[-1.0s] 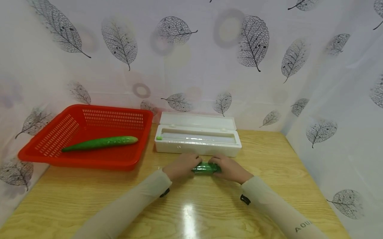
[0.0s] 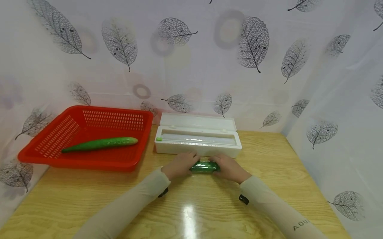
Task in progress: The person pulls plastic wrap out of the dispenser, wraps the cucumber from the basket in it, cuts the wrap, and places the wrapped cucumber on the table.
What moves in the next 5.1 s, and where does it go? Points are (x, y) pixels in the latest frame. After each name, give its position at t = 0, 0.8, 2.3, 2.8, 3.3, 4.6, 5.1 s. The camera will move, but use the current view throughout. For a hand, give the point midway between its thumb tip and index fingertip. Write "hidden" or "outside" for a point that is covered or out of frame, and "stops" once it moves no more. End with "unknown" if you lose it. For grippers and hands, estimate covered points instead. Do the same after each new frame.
cucumber in clear plastic wrap: (202, 167) (202, 165) (202, 164) (201, 162) (201, 161) (201, 159) (201, 158)
left hand: (195, 169) (195, 165) (195, 165) (193, 163) (194, 162) (194, 160) (192, 156)
right hand: (211, 167) (211, 166) (212, 166) (213, 164) (213, 162) (216, 161) (216, 159)

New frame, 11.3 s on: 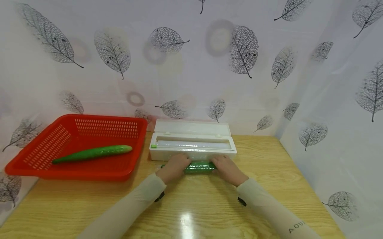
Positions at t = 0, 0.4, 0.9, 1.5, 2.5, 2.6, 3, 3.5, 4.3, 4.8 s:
left hand: (186, 167) (184, 168) (185, 168) (184, 167) (186, 163) (185, 163) (183, 164) (181, 169) (182, 170) (168, 152)

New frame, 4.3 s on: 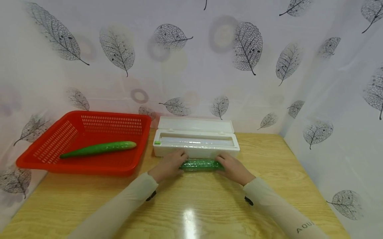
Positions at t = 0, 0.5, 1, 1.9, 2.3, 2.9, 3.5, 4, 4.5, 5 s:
small green slide cutter: (157, 143) (157, 143) (157, 143) (157, 143) hidden hidden hidden (175, 143) hidden hidden
left hand: (185, 167) (171, 149) (165, 145) (162, 145) (163, 144) (161, 146) stops
right hand: (215, 168) (211, 163) (190, 152) (164, 144) (156, 144) (159, 144) (162, 144) (175, 145) (185, 146) (193, 145)

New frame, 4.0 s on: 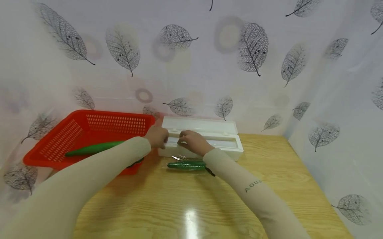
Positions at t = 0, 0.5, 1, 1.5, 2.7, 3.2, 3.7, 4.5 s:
small green slide cutter: (179, 143) hidden hidden hidden hidden (233, 146) (237, 146) (240, 148)
right hand: (178, 146) (189, 146) (197, 146) (197, 146) (230, 149) (235, 149) (240, 149) (239, 148)

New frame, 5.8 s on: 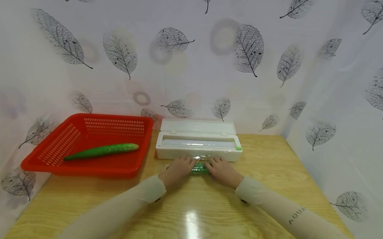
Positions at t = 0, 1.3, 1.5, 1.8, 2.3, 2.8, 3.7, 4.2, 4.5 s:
cucumber in clear plastic wrap: (200, 168) (200, 185) (200, 184) (200, 182) (200, 182) (199, 179) (200, 174) (199, 171) (199, 169)
left hand: (190, 164) (190, 186) (191, 184) (190, 183) (191, 182) (191, 178) (189, 174) (190, 169) (187, 167)
right hand: (208, 169) (209, 187) (208, 186) (208, 184) (208, 182) (208, 179) (207, 176) (207, 172) (209, 168)

